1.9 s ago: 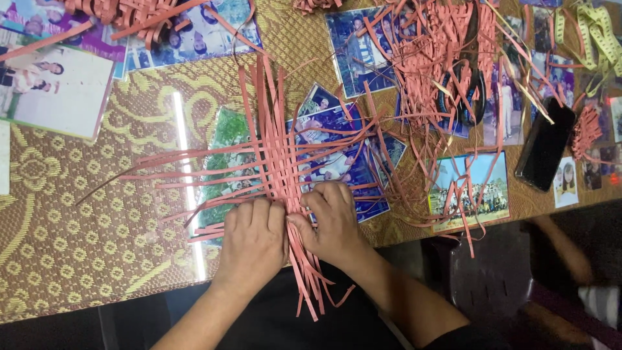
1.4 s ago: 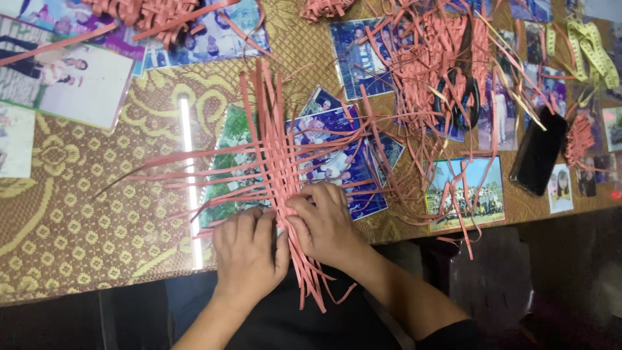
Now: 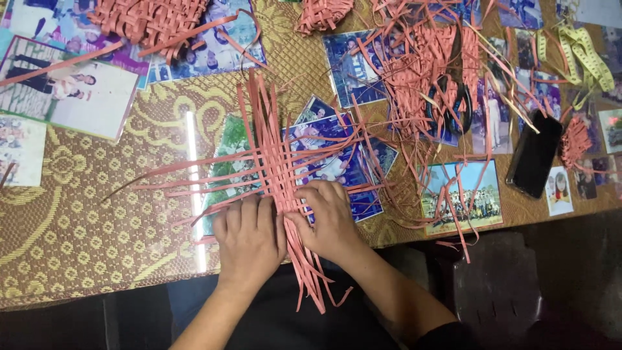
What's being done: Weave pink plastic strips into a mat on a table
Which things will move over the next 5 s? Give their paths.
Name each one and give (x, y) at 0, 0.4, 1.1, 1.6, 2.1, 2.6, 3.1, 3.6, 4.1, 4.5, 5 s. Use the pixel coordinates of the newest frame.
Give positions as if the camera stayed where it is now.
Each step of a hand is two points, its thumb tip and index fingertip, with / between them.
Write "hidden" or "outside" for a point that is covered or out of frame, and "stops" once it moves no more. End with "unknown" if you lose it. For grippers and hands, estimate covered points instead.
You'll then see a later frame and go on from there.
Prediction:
left hand: (283, 214)/(270, 200) (280, 217)/(264, 204) (281, 215)/(268, 206) (279, 216)/(269, 214) (279, 218)/(272, 214) (283, 210)/(266, 192) (279, 210)/(257, 195) (281, 213)/(258, 193) (284, 211)/(262, 196) (286, 213)/(265, 201) (285, 216)/(266, 203)
right hand: (286, 213)/(294, 196) (285, 214)/(289, 199) (287, 212)/(289, 201) (287, 213)/(291, 205) (304, 208)/(301, 204) (289, 198)/(290, 189) (285, 200)/(286, 191) (286, 199)/(288, 190) (288, 200)/(288, 192) (287, 200)/(291, 196) (297, 203)/(302, 192)

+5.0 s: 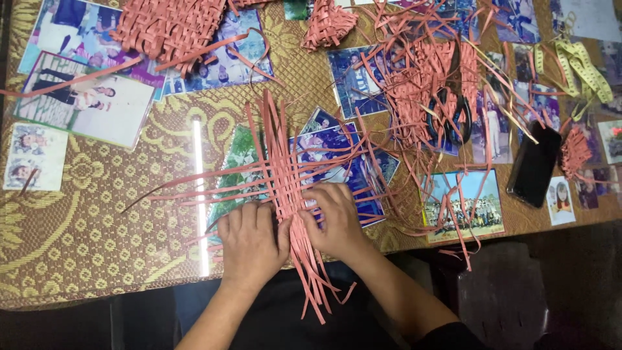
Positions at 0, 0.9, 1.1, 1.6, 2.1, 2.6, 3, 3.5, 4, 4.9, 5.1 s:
left hand: (289, 224)/(270, 212) (284, 220)/(269, 213) (285, 222)/(269, 223) (286, 223)/(266, 201) (289, 215)/(263, 200) (287, 215)/(265, 205) (287, 217)/(266, 208) (285, 219)/(268, 209) (286, 218)/(271, 211) (292, 210)/(274, 185) (291, 210)/(273, 183)
right hand: (300, 212)/(304, 201) (299, 211)/(300, 205) (299, 213)/(300, 204) (291, 205)/(295, 193) (290, 202)/(297, 193) (291, 200)/(299, 196) (295, 201)/(298, 196) (291, 214)/(285, 201) (293, 214)/(288, 204) (291, 195)/(292, 179) (294, 186)/(294, 180)

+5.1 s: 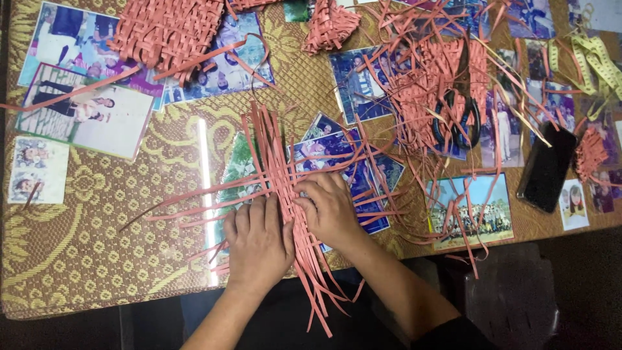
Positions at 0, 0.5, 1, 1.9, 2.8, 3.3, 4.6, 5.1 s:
black smartphone: (547, 167) (547, 167) (558, 160) (551, 172) stops
right hand: (294, 198)/(295, 191) (299, 197)/(298, 194) (537, 173)/(585, 173) (472, 191)/(476, 180) (302, 206)/(298, 194) (297, 204)/(296, 193) (293, 198)/(296, 189) (292, 196)/(296, 185)

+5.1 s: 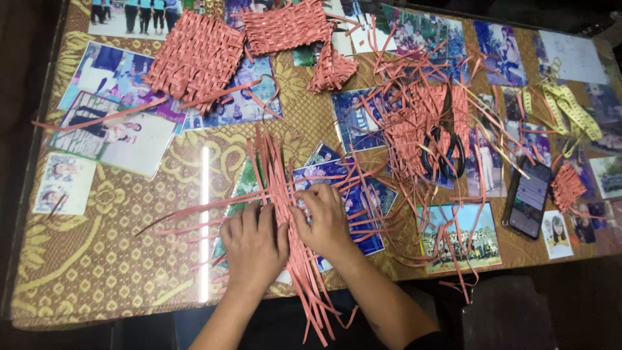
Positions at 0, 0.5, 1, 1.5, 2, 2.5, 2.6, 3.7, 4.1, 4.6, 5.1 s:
left hand: (287, 224)/(270, 207) (285, 223)/(259, 203) (283, 221)/(267, 224) (285, 226)/(271, 215) (289, 228)/(271, 213) (287, 222)/(269, 210) (287, 221)/(269, 211) (284, 216)/(270, 196) (286, 218)/(268, 194) (287, 217)/(269, 198) (289, 216)/(272, 201)
right hand: (293, 207)/(297, 198) (293, 208)/(298, 197) (295, 209)/(301, 206) (296, 213)/(293, 210) (296, 216)/(295, 208) (295, 218)/(294, 209) (295, 218)/(294, 209) (295, 217)/(289, 195) stops

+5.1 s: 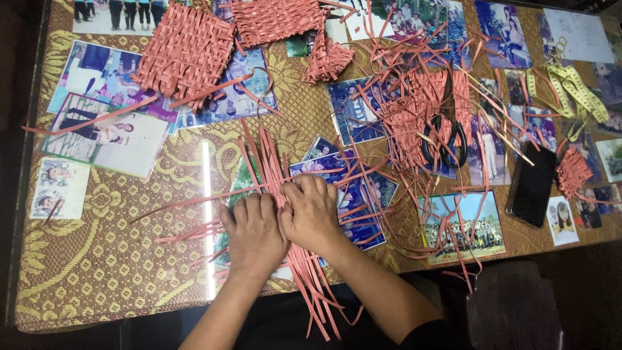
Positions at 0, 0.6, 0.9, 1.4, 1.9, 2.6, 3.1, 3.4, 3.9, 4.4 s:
pink plastic strip weaving in progress: (282, 213) (281, 212) (281, 212) (285, 212) (282, 214) (283, 213) (285, 213) (285, 213) (293, 224) (289, 234)
left hand: (285, 213)/(267, 198) (285, 216)/(268, 203) (285, 215)/(269, 207) (284, 212)/(267, 198) (284, 215)/(269, 188) (283, 212)/(270, 188) (287, 214)/(271, 193) (288, 215)/(274, 196) (283, 221)/(272, 199) (289, 280)/(290, 264)
right hand: (288, 209)/(283, 193) (289, 208)/(287, 199) (288, 207)/(287, 199) (288, 207)/(285, 179) (285, 210)/(280, 186) (286, 206)/(281, 184) (287, 208)/(288, 193) (286, 207)/(288, 195) (309, 201)/(307, 194) (317, 272)/(313, 266)

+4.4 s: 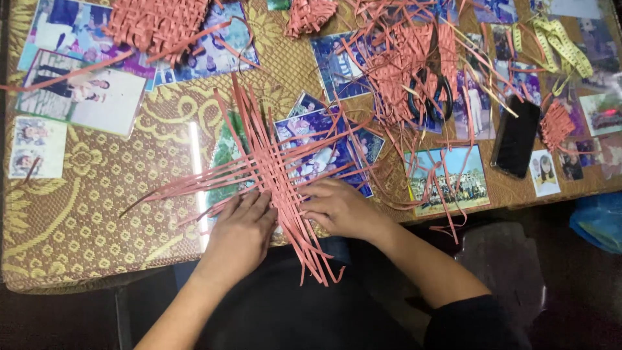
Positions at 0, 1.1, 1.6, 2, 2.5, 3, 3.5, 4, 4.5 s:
pink plastic strip weaving in progress: (275, 180) (268, 168) (269, 169) (274, 177) (272, 168) stops
left hand: (277, 224)/(277, 210) (261, 214)/(269, 199) (271, 218)/(270, 203) (277, 216)/(270, 206) (280, 216)/(267, 198) (277, 216)/(264, 192) (279, 217)/(265, 198) (279, 218)/(267, 201) (280, 216)/(265, 191)
right hand: (304, 215)/(300, 210) (287, 198)/(285, 193) (281, 202)/(281, 198) (290, 208)/(291, 205) (284, 209)/(287, 191) (294, 200)/(286, 191) (295, 201)/(291, 198) (290, 200)/(289, 191) (287, 196)/(287, 183)

